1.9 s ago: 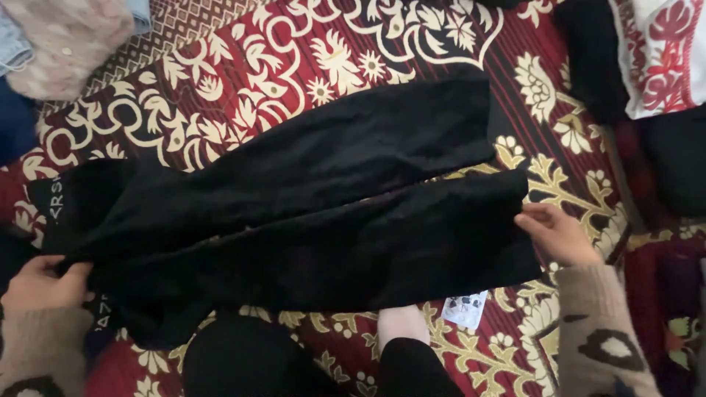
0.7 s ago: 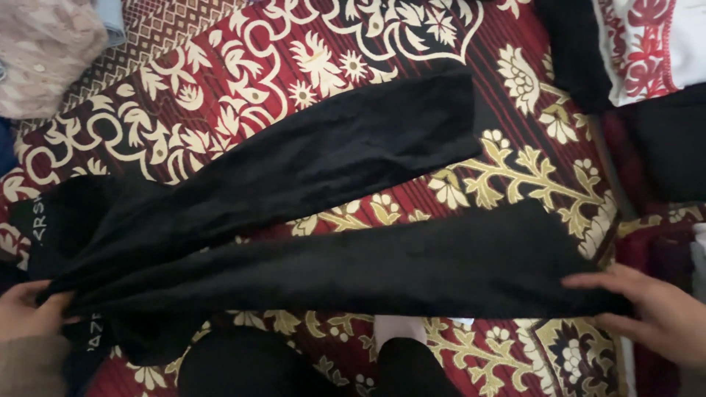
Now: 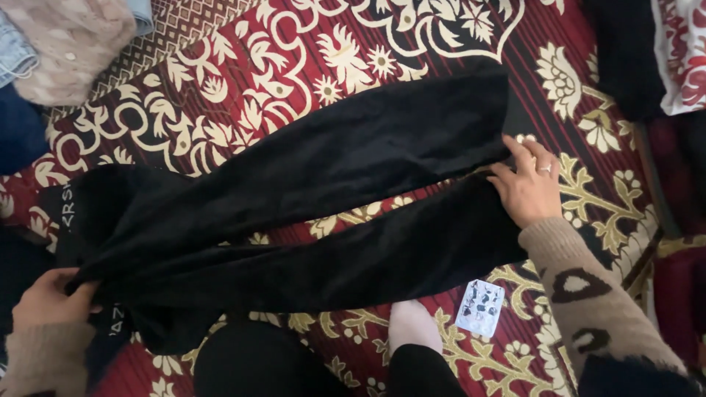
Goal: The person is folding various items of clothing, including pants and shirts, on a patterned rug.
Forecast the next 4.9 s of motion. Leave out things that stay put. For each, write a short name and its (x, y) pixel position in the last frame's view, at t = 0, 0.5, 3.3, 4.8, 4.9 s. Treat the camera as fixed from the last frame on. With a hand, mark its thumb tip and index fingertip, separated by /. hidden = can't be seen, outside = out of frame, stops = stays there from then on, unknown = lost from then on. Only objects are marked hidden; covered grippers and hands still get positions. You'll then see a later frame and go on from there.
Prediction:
black velvet pants: (287, 221) (282, 227) (408, 236) (384, 233) (384, 225)
left hand: (95, 287)/(81, 277) (73, 286)/(75, 271) (211, 224)/(158, 228) (364, 212)/(374, 172) (354, 206)/(364, 165)
right hand: (491, 176)/(494, 170) (524, 155)/(518, 142) (704, 248)/outside (479, 251)/(472, 234) (498, 248)/(494, 232)

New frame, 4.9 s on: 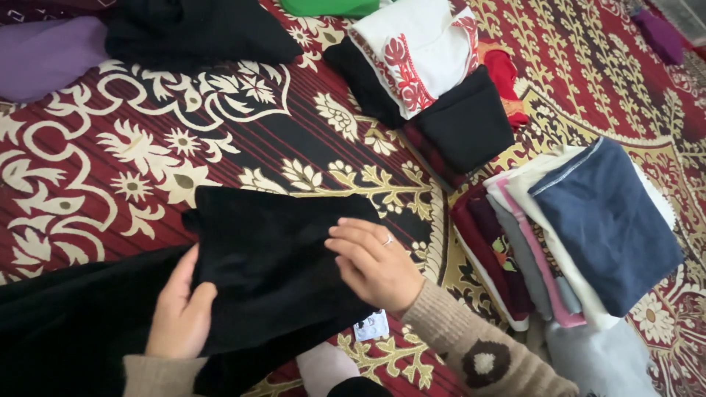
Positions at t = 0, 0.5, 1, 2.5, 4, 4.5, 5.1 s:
black velvet pants: (243, 287) (182, 297) (157, 314) (189, 309) (200, 297) (193, 303) (192, 305)
left hand: (208, 284)/(203, 242) (27, 331)/(11, 276) (15, 370)/outside (365, 359)/(372, 348) (127, 309)/(96, 288) (141, 313)/(106, 300) (144, 310)/(110, 300)
right hand: (338, 255)/(327, 245) (334, 273)/(335, 231) (324, 273)/(330, 252) (333, 170)/(335, 173) (341, 236)/(339, 220) (340, 259)/(338, 229) (339, 262)/(334, 229)

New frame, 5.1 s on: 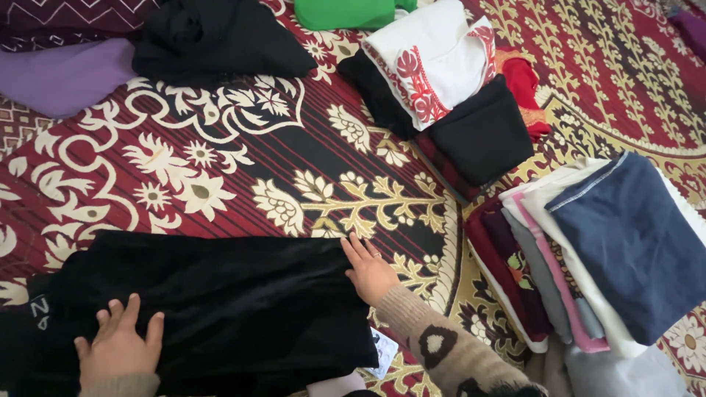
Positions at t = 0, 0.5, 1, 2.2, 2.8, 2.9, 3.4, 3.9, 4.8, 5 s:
left hand: (159, 312)/(130, 301) (159, 314)/(129, 303) (162, 312)/(137, 296) (163, 311)/(136, 299) (180, 311)/(132, 300) (186, 312)/(132, 299) (183, 324)/(133, 300) (180, 321)/(121, 287) (187, 336)/(134, 287) (183, 331)/(133, 284)

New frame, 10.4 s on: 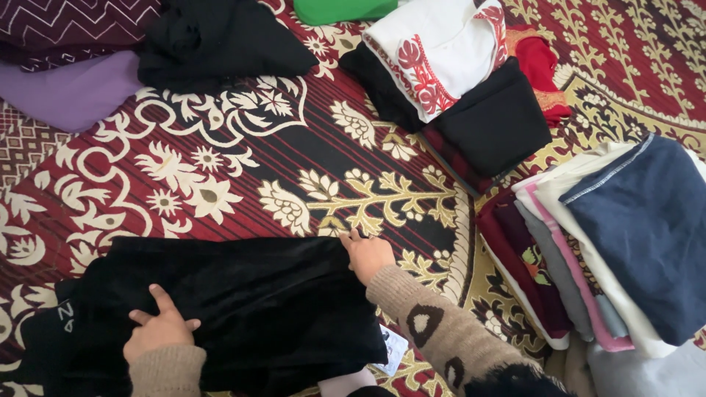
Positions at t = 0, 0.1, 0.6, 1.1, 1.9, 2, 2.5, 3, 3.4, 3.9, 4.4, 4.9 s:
right hand: (355, 263)/(343, 233) (355, 263)/(343, 233) (352, 263)/(346, 238) (344, 277)/(345, 242) (351, 276)/(346, 242) (351, 276)/(347, 242) (358, 275)/(344, 240) (360, 249)/(344, 230) (362, 248)/(344, 228) (363, 249)/(342, 228) (354, 259)/(341, 228) (355, 263)/(353, 229)

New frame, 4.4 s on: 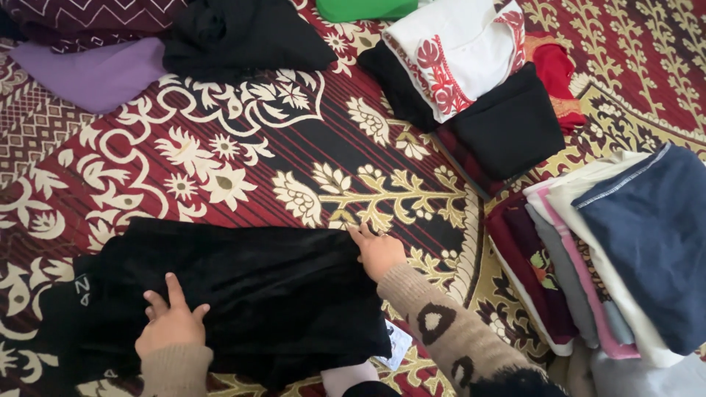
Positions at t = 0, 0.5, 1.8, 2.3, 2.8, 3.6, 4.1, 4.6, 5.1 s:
black velvet pants: (226, 300) (224, 302) (220, 295) (226, 309) (224, 304) (317, 265) (371, 217) outside (469, 38)
left hand: (201, 306)/(166, 279) (203, 309)/(168, 284) (187, 356)/(158, 362) (168, 386)/(138, 366) (156, 372)/(147, 389) (227, 351)/(225, 342) (234, 343)/(231, 332) unknown
right hand: (361, 256)/(350, 224) (362, 260)/(361, 226) (266, 303)/(258, 281) (289, 301)/(299, 273) (276, 315)/(270, 299) (366, 280)/(356, 273) (428, 220)/(420, 220) outside (486, 93)/(494, 81)

